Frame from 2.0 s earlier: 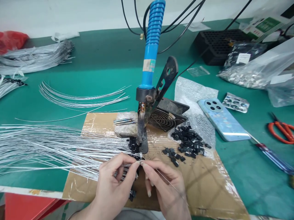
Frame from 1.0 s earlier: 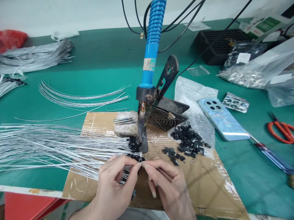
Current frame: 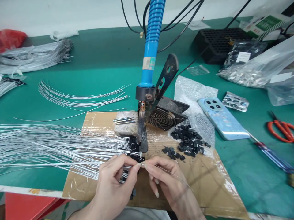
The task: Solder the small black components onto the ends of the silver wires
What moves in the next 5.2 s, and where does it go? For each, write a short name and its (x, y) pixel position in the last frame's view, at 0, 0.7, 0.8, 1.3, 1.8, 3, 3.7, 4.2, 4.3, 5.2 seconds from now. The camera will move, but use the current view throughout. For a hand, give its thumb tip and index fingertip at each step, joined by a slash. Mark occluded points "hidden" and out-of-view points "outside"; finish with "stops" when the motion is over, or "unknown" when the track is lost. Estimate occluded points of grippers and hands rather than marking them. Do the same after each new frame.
thin solder wire: (170, 173) (168, 180) (170, 174) (202, 194) (200, 183) (168, 177) (164, 175) (166, 171) stops
small bunch of silver wires: (76, 163) (77, 169) (78, 169) (78, 166) (77, 165) (80, 163) (78, 156) (78, 152) stops
small black component: hidden hidden hidden (171, 159) (171, 159) (142, 159) (140, 152) (138, 144) stops
left hand: (135, 164)/(138, 174) (134, 161)/(135, 169) (133, 161)/(134, 166) (133, 158)/(136, 162) (134, 159)/(137, 162) (139, 161)/(139, 165) (136, 153)/(136, 158) (136, 144)/(134, 148) stops
right hand: (147, 164)/(142, 169) (152, 162)/(141, 162) (175, 161)/(151, 162) (175, 163)/(177, 161) (171, 163)/(172, 161) (147, 158)/(142, 157) (156, 159)/(160, 175) (150, 154)/(156, 166) (151, 152)/(156, 165) (152, 151)/(155, 164)

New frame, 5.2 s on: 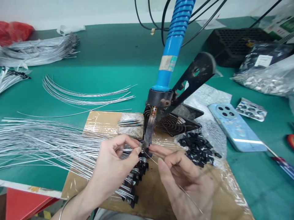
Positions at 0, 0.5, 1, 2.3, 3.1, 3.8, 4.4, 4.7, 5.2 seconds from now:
thin solder wire: (175, 181) (173, 180) (172, 180) (172, 183) (172, 187) (171, 187) (170, 187) (170, 187) (169, 185)
right hand: (159, 159)/(162, 174) (157, 160)/(161, 173) (156, 161)/(161, 174) (155, 161)/(160, 174) (153, 162)/(158, 174) (152, 163)/(156, 173) (151, 164)/(155, 173) (152, 162)/(155, 172) (152, 162)/(154, 170)

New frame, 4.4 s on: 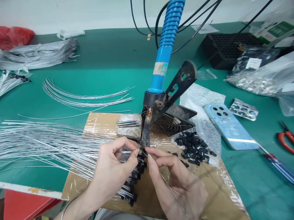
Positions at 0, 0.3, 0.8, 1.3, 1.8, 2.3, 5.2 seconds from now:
thin solder wire: (168, 185) (168, 185) (167, 183) (173, 190) (173, 190) hidden hidden
small bunch of silver wires: (77, 155) (77, 154) (77, 155) (76, 156) (74, 148) hidden hidden
left hand: (138, 151)/(139, 156) (137, 150)/(139, 155) (138, 151)/(139, 156) (132, 153)/(133, 158) (121, 158)/(126, 155) (108, 175)/(109, 148) unknown
right hand: (149, 162)/(153, 171) (149, 161)/(153, 170) (150, 160)/(152, 168) (193, 160)/(186, 166) (229, 119)/(227, 122) (213, 123)/(235, 123) outside/(260, 121)

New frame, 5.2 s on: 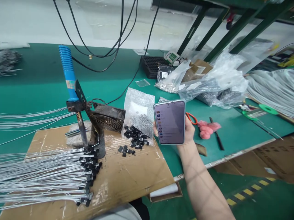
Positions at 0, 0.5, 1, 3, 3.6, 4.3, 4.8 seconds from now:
light blue smartphone: (170, 122) (173, 122) (149, 110) (148, 116) stops
small bunch of silver wires: hidden hidden hidden outside outside (0, 196) (0, 193)
right hand: (184, 116)/(160, 112) (184, 114)/(159, 111) (148, 108)/(157, 110) unknown

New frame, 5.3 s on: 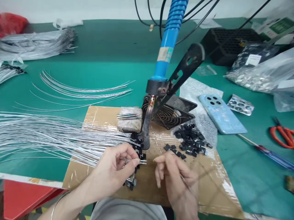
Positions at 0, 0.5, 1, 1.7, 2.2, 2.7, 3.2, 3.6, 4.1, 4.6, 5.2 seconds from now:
thin solder wire: (169, 162) (163, 172) (162, 169) (165, 169) (167, 174) (167, 176) (167, 177) (167, 173) (167, 173) (175, 174) (192, 191)
small bunch of silver wires: (80, 150) (80, 151) (79, 152) (79, 154) (79, 155) (79, 162) (78, 165) (79, 162) (80, 161) (80, 163) (80, 160)
right hand: (167, 157)/(153, 162) (147, 163)/(141, 158) (147, 163)/(143, 164) (149, 163)/(144, 169) (149, 162)/(143, 164) (150, 162)/(144, 160) (146, 164)/(143, 163) (148, 164)/(144, 168) (149, 162)/(144, 163) (180, 163)/(157, 160) (170, 155)/(174, 154)

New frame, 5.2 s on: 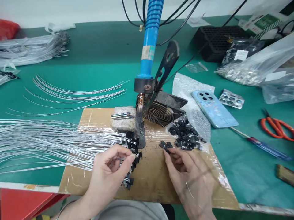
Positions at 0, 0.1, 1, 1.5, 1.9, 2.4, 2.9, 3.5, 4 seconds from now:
thin solder wire: (188, 186) (188, 187) (178, 173) (168, 173) (168, 175) (172, 180) (164, 179) (164, 167) (165, 166)
small bunch of silver wires: (73, 163) (73, 163) (74, 158) (76, 157) (76, 157) (75, 155) (74, 152) (75, 147) (75, 146)
small black component: (167, 150) (168, 151) (152, 155) (139, 156) (139, 156) (140, 154) (138, 146) (136, 138) (137, 137)
left hand: (132, 155)/(133, 161) (132, 155)/(133, 160) (132, 153)/(131, 158) (135, 156)/(134, 161) (136, 156)/(135, 161) (135, 152)/(134, 158) (134, 147)/(133, 152) (135, 139)/(133, 144) (134, 138)/(133, 142)
right hand: (166, 152)/(169, 151) (167, 153)/(170, 151) (154, 153)/(150, 151) (145, 158)/(137, 150) (145, 158)/(137, 151) (162, 156)/(159, 145) (150, 160)/(155, 172) (147, 149)/(153, 162) (148, 149)/(153, 162)

